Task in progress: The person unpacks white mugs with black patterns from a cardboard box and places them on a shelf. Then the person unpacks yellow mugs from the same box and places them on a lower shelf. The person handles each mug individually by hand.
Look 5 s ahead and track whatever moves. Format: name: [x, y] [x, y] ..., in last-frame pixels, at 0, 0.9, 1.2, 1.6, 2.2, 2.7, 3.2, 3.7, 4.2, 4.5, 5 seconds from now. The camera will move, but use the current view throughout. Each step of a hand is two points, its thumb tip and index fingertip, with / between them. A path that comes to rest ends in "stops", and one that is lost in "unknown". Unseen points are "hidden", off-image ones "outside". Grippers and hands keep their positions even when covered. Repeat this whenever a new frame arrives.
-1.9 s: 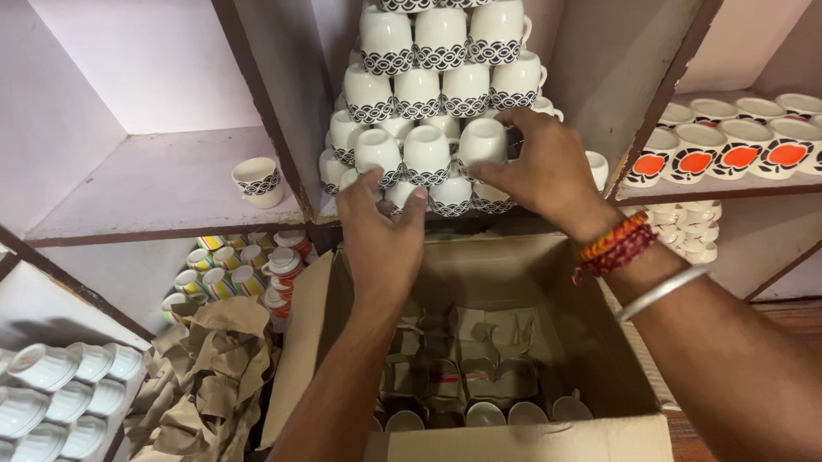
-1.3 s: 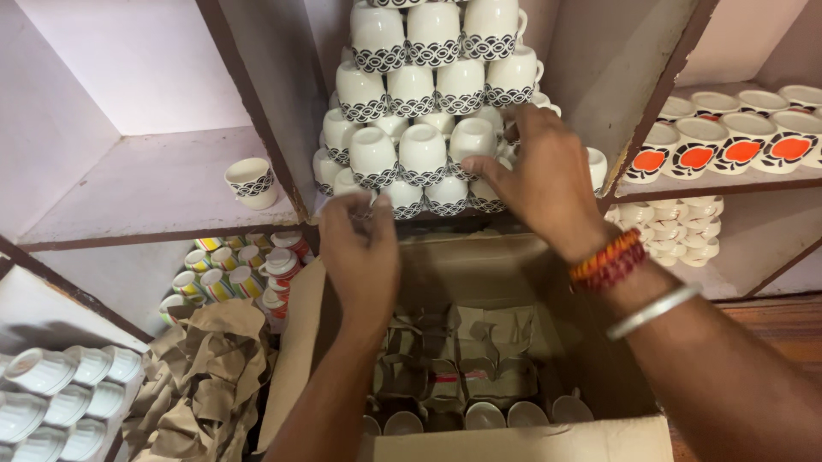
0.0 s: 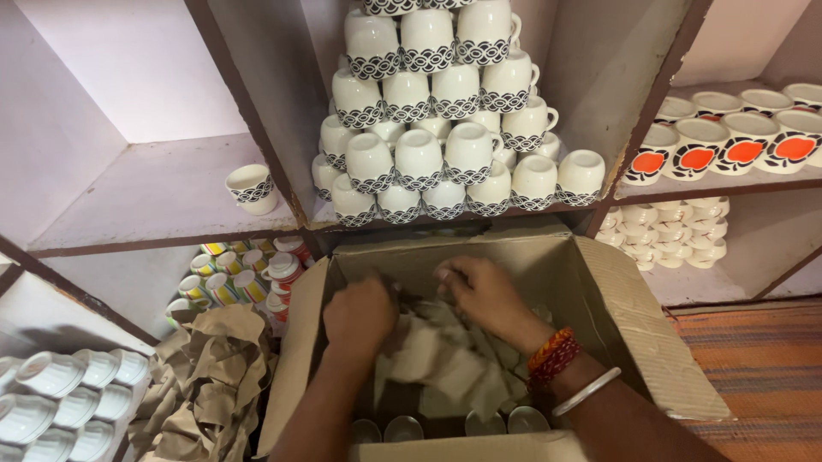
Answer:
white mug with black pattern: hidden [417, 270] [406, 267] [407, 264] [476, 225] [522, 144] [511, 145] stops
white mug with black pattern: [484, 425] [484, 425] [484, 425] [484, 425] [484, 425] [484, 425] [484, 425] [478, 400] [450, 392] [450, 405] [424, 275]
left hand: [401, 285]/[380, 292] [395, 230]/[408, 238] [371, 234]/[408, 240] [391, 233]/[405, 248] [474, 244]/[440, 216] [438, 266]/[427, 268] [441, 271]/[433, 278] [447, 273]/[437, 281] [455, 270]/[444, 278] [456, 270]/[445, 280] [446, 259]/[434, 246]
right hand: [444, 275]/[439, 276] [435, 255]/[422, 270] [424, 255]/[416, 261] [419, 286]/[422, 257] [488, 254]/[491, 199] [522, 167]/[549, 129] [514, 221]/[530, 219] [501, 393]/[454, 372] [476, 406]/[460, 376] [467, 413]/[468, 394] [446, 262]/[446, 267]

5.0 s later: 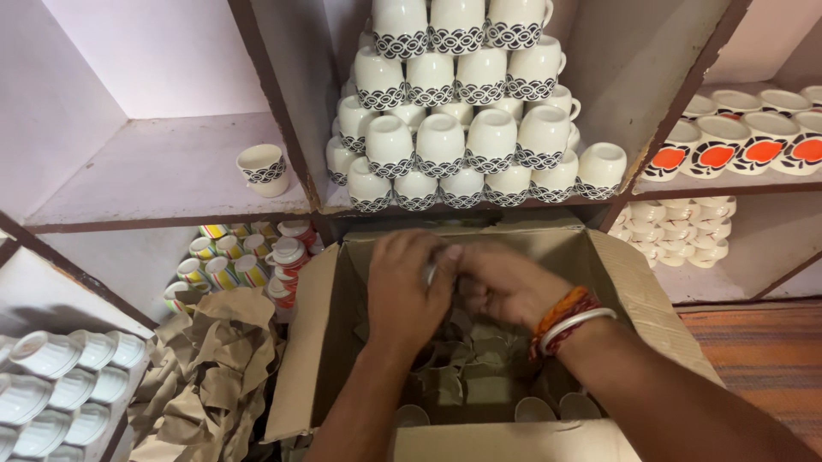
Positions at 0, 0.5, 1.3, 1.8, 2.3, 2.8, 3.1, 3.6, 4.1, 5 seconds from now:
white mug with black pattern: [437, 267] [412, 271] [442, 235] [596, 129] [575, 121] [576, 136] stops
white mug with black pattern: [533, 411] [533, 411] [533, 411] [533, 411] [533, 411] [533, 411] [513, 401] [500, 394] [432, 272] [420, 260]
brown cardboard divider grid: [465, 364] [465, 364] [465, 364] [465, 364] [465, 364] [465, 364] [464, 348] [459, 357] stops
left hand: [454, 251]/[441, 238] [368, 208]/[416, 245] [469, 241]/[446, 228] [460, 189]/[436, 195] [493, 172]/[469, 166] [476, 255]/[463, 268] [457, 358]/[451, 357] [467, 305]/[459, 307] [421, 238]/[424, 230] [406, 227]/[427, 251]
right hand: [450, 254]/[449, 259] [423, 315]/[420, 304] [478, 272]/[451, 199] [575, 155]/[608, 115] [559, 144]/[594, 115] [523, 238]/[529, 228] [519, 419]/[537, 407] [502, 397]/[506, 389] [450, 246]/[437, 262] [430, 287]/[429, 279]

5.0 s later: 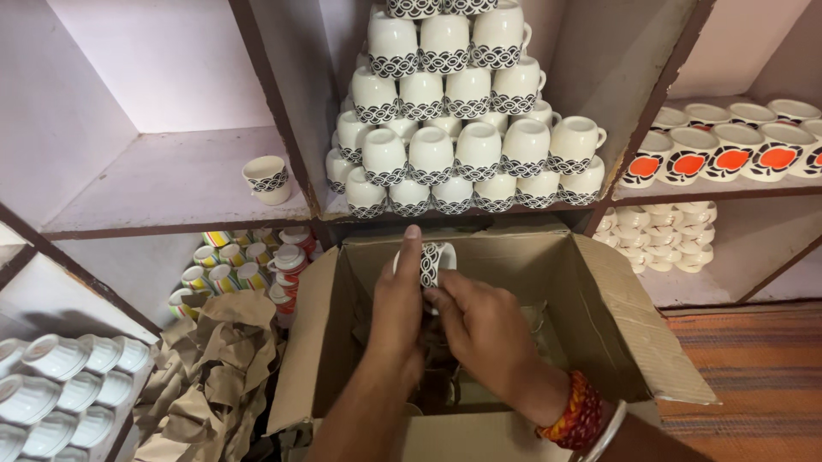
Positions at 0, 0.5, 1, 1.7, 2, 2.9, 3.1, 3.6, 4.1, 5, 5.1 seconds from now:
white mug with black pattern: [428, 264] [437, 241] [420, 161] [401, 111] stops
white mug with black pattern: [569, 405] [569, 405] [569, 405] [569, 405] [569, 405] [536, 422] [468, 366] [441, 280] [454, 283] [433, 296] [437, 290]
left hand: [411, 234]/[432, 258] [426, 234]/[440, 217] [370, 162]/[399, 161] [363, 164]/[392, 168] [382, 201]/[414, 213] [418, 239]/[430, 255] [430, 249]/[435, 266] [420, 254]/[421, 267] [469, 288]/[438, 256] [443, 281]/[424, 291] [450, 278]/[431, 274]
right hand: [436, 293]/[435, 285] [462, 224]/[471, 198] [420, 173]/[426, 124] [395, 132]/[410, 83] [434, 154]/[458, 146] [543, 419]/[515, 418] [484, 355]/[466, 339] [449, 257]/[450, 264] [461, 233]/[445, 235] [452, 337]/[431, 257] [454, 324]/[438, 249]

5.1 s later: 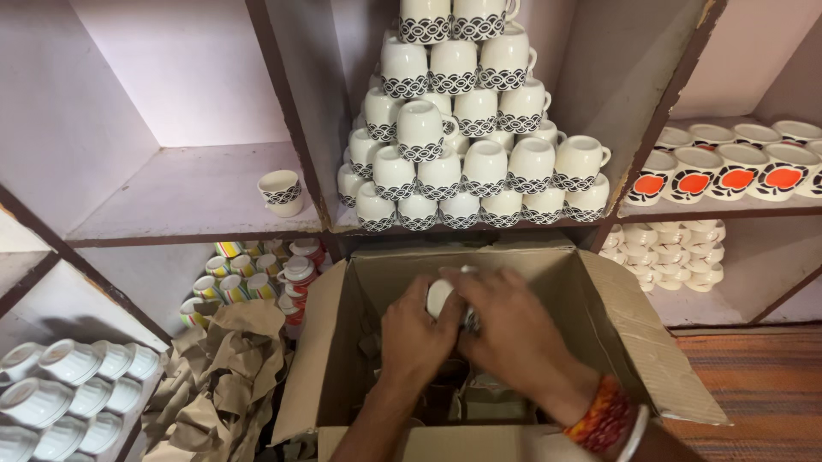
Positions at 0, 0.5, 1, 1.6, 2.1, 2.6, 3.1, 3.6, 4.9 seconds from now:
white mug with black pattern: [446, 302] [496, 123] [473, 124] stops
white mug with black pattern: [416, 431] [416, 431] [416, 431] [416, 431] [416, 431] [416, 431] hidden hidden [427, 282]
open cardboard box: [480, 345] [480, 345] [480, 345] [480, 345] [480, 345] [498, 376] [492, 368] [491, 362] [489, 359]
left hand: [458, 290]/[439, 286] [446, 280]/[435, 285] [451, 285]/[441, 292] [456, 287]/[447, 295] [408, 270]/[393, 285] [348, 335]/[322, 310] [346, 323]/[334, 306] [346, 310]/[332, 300] [415, 270]/[416, 252]
right hand: [462, 336]/[447, 261] [484, 154]/[509, 98] [470, 148]/[497, 95] [465, 139]/[507, 85] [472, 399]/[472, 365] [517, 451]/[506, 438] [450, 456]/[427, 460] [442, 440]/[430, 442] [433, 289]/[422, 297]

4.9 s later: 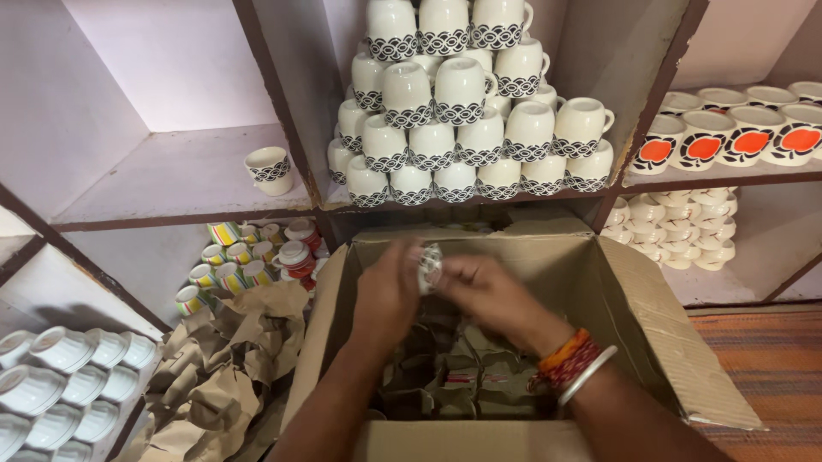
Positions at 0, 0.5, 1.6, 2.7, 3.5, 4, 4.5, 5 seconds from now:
white mug with black pattern: [428, 268] [428, 273] [438, 280] [542, 73] [529, 84] stops
white mug with black pattern: [375, 424] [375, 424] [375, 424] [375, 424] hidden hidden [421, 315] [458, 289]
brown cardboard divider grid: [462, 368] [462, 368] [462, 368] [462, 368] [458, 377] [453, 380] [468, 393] [468, 393]
left hand: [417, 258]/[418, 241] [417, 254]/[420, 258] [457, 285]/[440, 265] [415, 256]/[402, 266] [410, 393]/[397, 384] [394, 434]/[398, 419] [410, 312]/[399, 296] [471, 320]/[452, 258]
right hand: [436, 277]/[425, 285] [448, 279]/[435, 286] [449, 317]/[438, 255] [524, 99]/[567, 64] [433, 326]/[439, 320] [439, 335]/[449, 326] [421, 341]/[414, 313] [467, 265]/[469, 279]

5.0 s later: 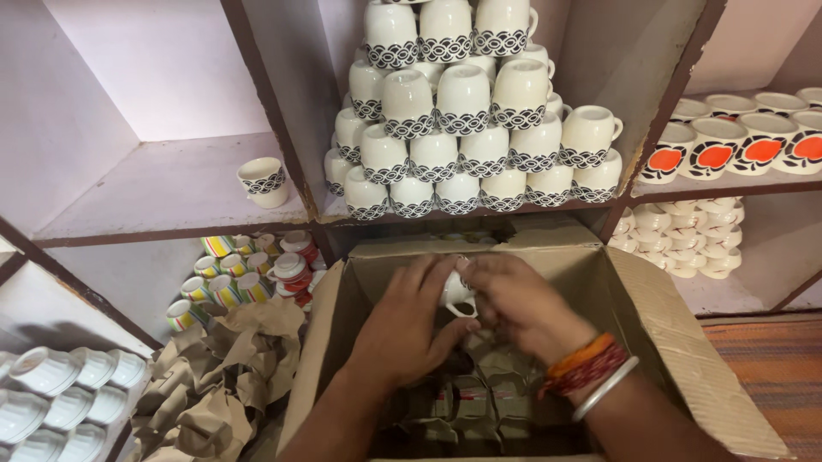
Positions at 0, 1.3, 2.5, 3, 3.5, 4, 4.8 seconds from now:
white mug with black pattern: [459, 289] [427, 269] [426, 273] [497, 214] [604, 78] [585, 77] [575, 80]
left hand: [470, 320]/[449, 259] [419, 254]/[417, 237] [445, 274]/[417, 262] [446, 275]/[420, 253] [445, 279]/[428, 289] [446, 279]/[430, 293] [339, 282]/[314, 283]
right hand: [464, 266]/[466, 281] [448, 280]/[434, 282] [444, 311]/[436, 243] [481, 237]/[508, 182] [585, 93]/[624, 56] [565, 91]/[611, 60] [386, 446]/[387, 429]

